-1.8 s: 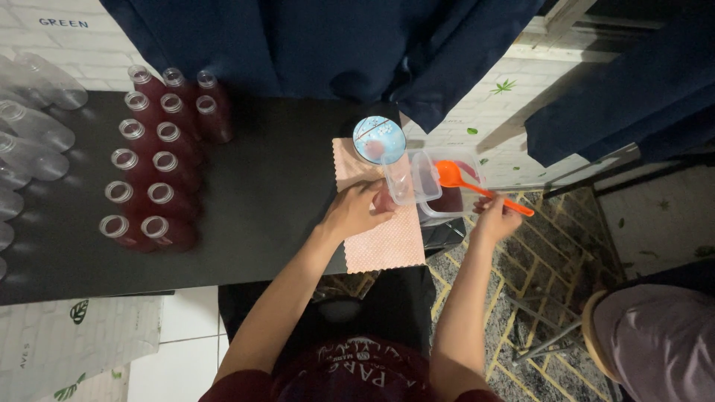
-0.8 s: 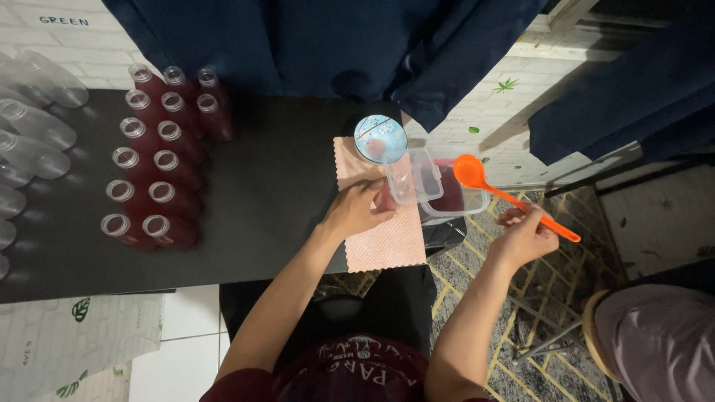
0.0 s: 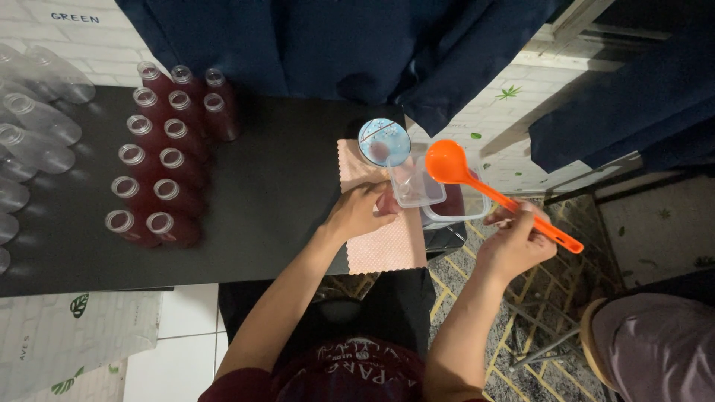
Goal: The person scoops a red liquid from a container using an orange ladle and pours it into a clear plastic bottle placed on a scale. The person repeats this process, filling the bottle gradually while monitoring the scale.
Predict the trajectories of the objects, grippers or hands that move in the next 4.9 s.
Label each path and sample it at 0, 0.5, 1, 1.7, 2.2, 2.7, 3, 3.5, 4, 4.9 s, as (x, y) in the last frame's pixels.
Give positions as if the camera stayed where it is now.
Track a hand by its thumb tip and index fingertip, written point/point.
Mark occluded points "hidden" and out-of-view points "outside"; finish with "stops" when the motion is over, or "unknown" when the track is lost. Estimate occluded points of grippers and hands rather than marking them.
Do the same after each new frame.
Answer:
orange plastic ladle: (492, 193) (481, 192) (482, 192) (499, 181) (457, 178) (453, 183) (459, 185) (452, 184) (460, 181) (469, 180)
right hand: (523, 205)/(516, 202) (510, 203)/(503, 199) (507, 211)/(504, 203) (521, 183)/(516, 184) (463, 178)/(468, 185) (441, 192)/(448, 199) (452, 185)/(457, 189) (439, 191)/(445, 195) (461, 182)/(461, 192) (484, 187)/(474, 190)

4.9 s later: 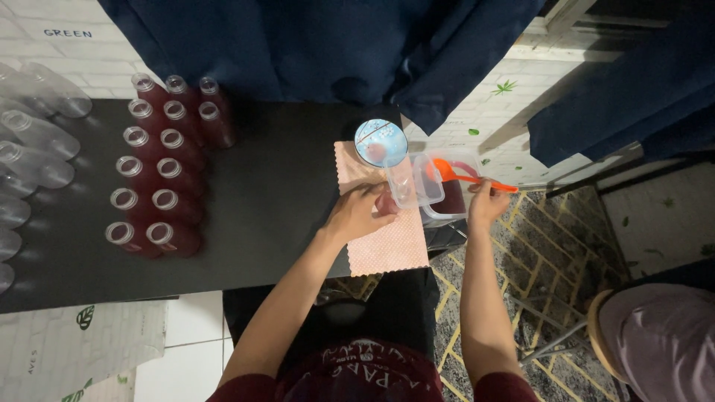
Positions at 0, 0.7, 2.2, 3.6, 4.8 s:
orange plastic ladle: (467, 179) (478, 189) (481, 191) (498, 178) (455, 182)
right hand: (482, 184)/(473, 188) (499, 198)/(496, 198) (511, 202)/(502, 201) (517, 178)/(510, 182) (448, 187)/(454, 190)

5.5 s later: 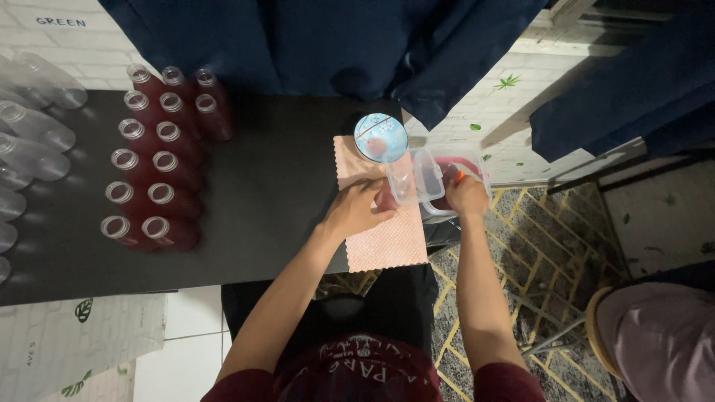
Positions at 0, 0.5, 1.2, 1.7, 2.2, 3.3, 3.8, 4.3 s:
orange plastic ladle: (458, 178) (454, 182) (460, 175) (467, 177) (459, 175) (475, 185) (475, 199) (497, 199)
right hand: (449, 184)/(458, 188) (442, 188)/(450, 185) (468, 175)/(468, 183) (484, 178)/(478, 180) (465, 175)/(465, 185) (489, 191)/(483, 190) (493, 207)/(486, 205) (518, 208)/(513, 207)

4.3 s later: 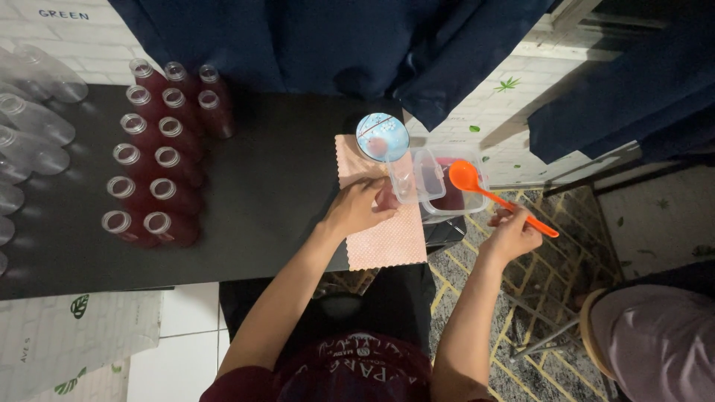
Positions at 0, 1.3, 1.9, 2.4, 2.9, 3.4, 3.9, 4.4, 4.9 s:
orange plastic ladle: (496, 199) (489, 188) (480, 189) (481, 193) (512, 186) (459, 177) (458, 180) (455, 181) (460, 178)
right hand: (517, 208)/(512, 207) (519, 197)/(511, 191) (509, 202)/(504, 197) (506, 212)/(502, 203) (537, 198)/(531, 199) (461, 177)/(464, 187) (446, 184)/(453, 189) (446, 178)/(451, 184) (453, 180)/(453, 179)

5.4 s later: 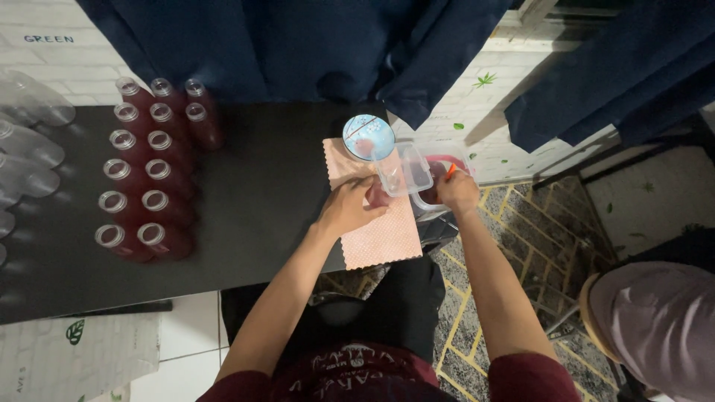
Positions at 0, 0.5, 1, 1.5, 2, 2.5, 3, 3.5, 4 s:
orange plastic ladle: (449, 173) (443, 178) (444, 172) (445, 170) (450, 171) (459, 173) (471, 187) (498, 179) (502, 176)
right hand: (442, 179)/(447, 186) (434, 183)/(438, 182) (438, 175)/(445, 183) (450, 170)/(453, 180) (464, 172)/(458, 176) (477, 175)/(469, 176) (487, 194)/(482, 194) (518, 185)/(513, 187) (531, 184)/(524, 183)

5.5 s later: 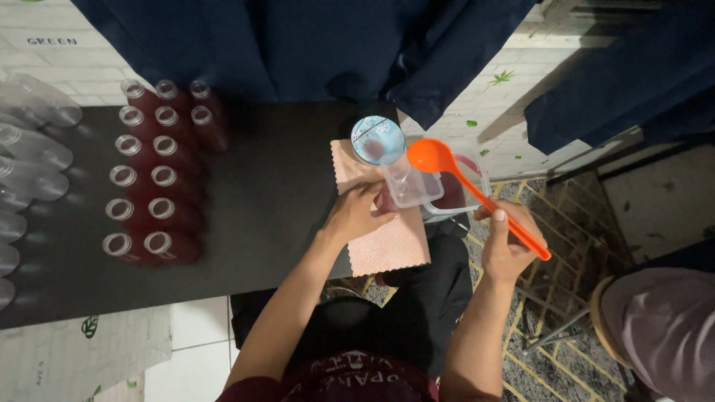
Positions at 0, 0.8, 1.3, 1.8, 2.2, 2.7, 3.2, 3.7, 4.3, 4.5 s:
orange plastic ladle: (474, 191) (488, 169) (450, 172) (450, 179) (446, 177) (447, 180) (453, 177) (454, 180) (466, 189) (481, 193)
right hand: (499, 207)/(493, 201) (500, 167)/(498, 168) (440, 177)/(443, 184) (439, 178)/(449, 183) (435, 185)/(443, 190) (435, 181)/(439, 183) (447, 180)/(451, 185) (470, 180)/(467, 186) (484, 197)/(476, 196) (500, 201)/(494, 203)

